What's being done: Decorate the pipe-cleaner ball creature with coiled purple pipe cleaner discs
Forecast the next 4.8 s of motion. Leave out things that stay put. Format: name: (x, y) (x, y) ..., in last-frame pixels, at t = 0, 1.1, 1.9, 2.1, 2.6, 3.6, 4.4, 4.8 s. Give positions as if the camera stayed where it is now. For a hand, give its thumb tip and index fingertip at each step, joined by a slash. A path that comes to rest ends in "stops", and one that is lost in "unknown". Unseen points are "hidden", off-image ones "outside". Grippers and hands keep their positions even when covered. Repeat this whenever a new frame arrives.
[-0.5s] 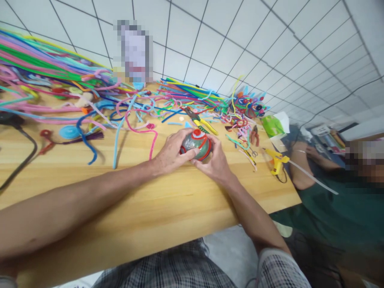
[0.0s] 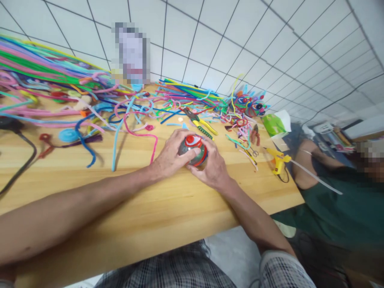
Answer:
pipe-cleaner ball creature with blue ears: (194, 150) (192, 154) (195, 153) (194, 153) (194, 152) (199, 143) stops
left hand: (197, 151)/(196, 137) (196, 150)/(196, 143) (197, 152)/(199, 141) (196, 152)/(199, 142) (197, 151)/(198, 141) (195, 140)/(194, 124) (201, 152)/(199, 128) (198, 151)/(200, 132)
right hand: (188, 165)/(201, 139) (186, 167)/(203, 144) (187, 167)/(203, 142) (187, 167)/(200, 143) (187, 167)/(201, 141) (195, 154)/(207, 135) (196, 158)/(209, 135) (192, 160)/(206, 136)

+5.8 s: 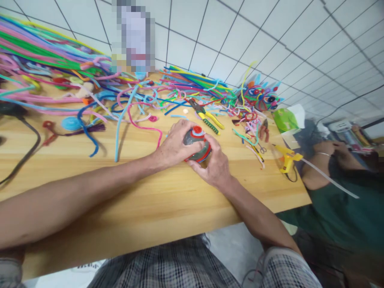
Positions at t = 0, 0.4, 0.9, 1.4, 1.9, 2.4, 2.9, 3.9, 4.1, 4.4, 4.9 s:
pipe-cleaner ball creature with blue ears: (198, 145) (196, 146) (195, 149) (196, 150) (203, 140) (210, 132) (208, 132) (205, 132) (205, 132) (210, 134) (209, 134)
left hand: (199, 143)/(198, 134) (199, 144)/(198, 135) (199, 143)/(197, 137) (201, 145)/(199, 138) (200, 132)/(200, 125) (205, 143)/(194, 142) (199, 132)/(203, 132) (191, 124)/(199, 129) (194, 127)/(200, 129) (204, 141)/(204, 125) (204, 144)/(203, 126)
right hand: (188, 162)/(205, 134) (188, 163)/(206, 133) (185, 165)/(211, 134) (185, 165)/(205, 137) (196, 154)/(211, 133) (219, 139)/(221, 130) (219, 146)/(222, 131) (219, 151)/(225, 131) (222, 146)/(221, 131) (230, 135)/(219, 137) (227, 136)/(219, 137)

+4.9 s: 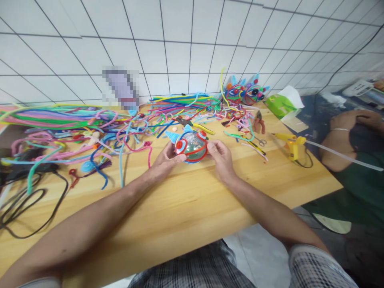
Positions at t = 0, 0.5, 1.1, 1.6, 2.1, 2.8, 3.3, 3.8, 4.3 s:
left hand: (187, 156)/(187, 139) (190, 160)/(187, 141) (187, 159)/(186, 140) (187, 158)/(188, 138) (184, 159)/(183, 141) (191, 165)/(181, 138) (192, 169)/(183, 140) (191, 161)/(182, 135) (189, 162)/(181, 134)
right hand: (206, 143)/(205, 145) (194, 154)/(203, 146) (205, 146)/(202, 144) (205, 143)/(205, 139) (201, 147)/(203, 140) (195, 159)/(199, 140) (193, 160)/(199, 138) stops

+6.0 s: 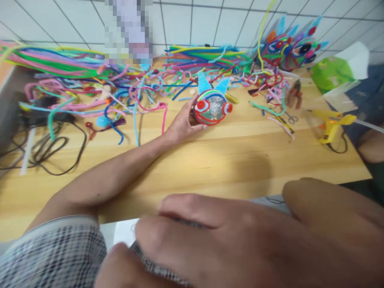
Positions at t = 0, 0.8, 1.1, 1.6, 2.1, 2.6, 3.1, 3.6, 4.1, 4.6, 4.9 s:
pipe-cleaner ball creature with blue ears: (212, 106) (211, 106) (211, 107) (212, 107) (212, 108) (222, 105) (214, 109) (215, 106) stops
left hand: (211, 128)/(201, 94) (210, 128)/(201, 94) (210, 129)/(200, 95) (209, 123)/(202, 97) (208, 127)/(200, 97) (207, 122)/(205, 95) (210, 126)/(205, 98) (203, 120)/(197, 96) (264, 218)/(304, 234) (202, 268)/outside (185, 129)/(187, 125)

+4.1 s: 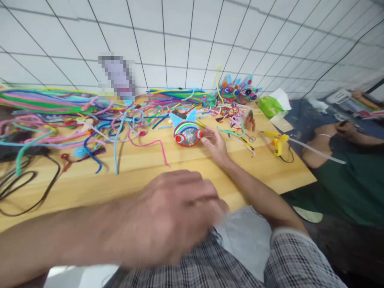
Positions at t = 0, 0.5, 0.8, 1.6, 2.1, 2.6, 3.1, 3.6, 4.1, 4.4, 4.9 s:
bundle of long multicolored pipe cleaners: (51, 102) (51, 102) (51, 102) (51, 102) (51, 102) (51, 102) (51, 102) (51, 102) (51, 102) (48, 103) (43, 103)
left hand: (209, 221)/(233, 227) (169, 286)/(217, 286) (165, 154)/(167, 150) (159, 147)/(160, 139) (161, 151)/(162, 147) (161, 151)/(162, 147) (161, 151)/(163, 148) (141, 130)/(147, 132) (76, 108)/(88, 103) (86, 116)/(94, 109) (82, 110)/(86, 107)
right hand: (202, 138)/(205, 129) (201, 139)/(204, 129) (203, 138)/(207, 129) (209, 134)/(211, 130) (210, 135)/(212, 129) (209, 136)/(212, 129) (210, 136)/(212, 129) (210, 135)/(212, 129) (215, 132)/(216, 127) (180, 148)/(177, 144) (101, 112)/(98, 111)

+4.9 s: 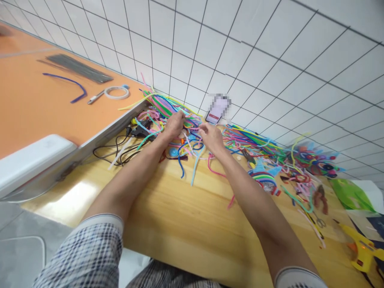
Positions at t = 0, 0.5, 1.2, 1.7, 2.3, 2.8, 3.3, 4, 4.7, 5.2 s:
left hand: (182, 120)/(185, 118) (183, 120)/(186, 119) (183, 123)/(188, 119) (184, 115)/(181, 118) (179, 105)/(176, 110) (183, 112)/(183, 110) unknown
right hand: (200, 130)/(197, 128) (193, 121)/(192, 122) (199, 128)/(199, 130) (199, 126)/(197, 125) (197, 129)/(196, 126) (199, 120)/(196, 120) (207, 114)/(204, 112) (202, 117)/(200, 121) (201, 120)/(198, 122) (196, 121)/(196, 123)

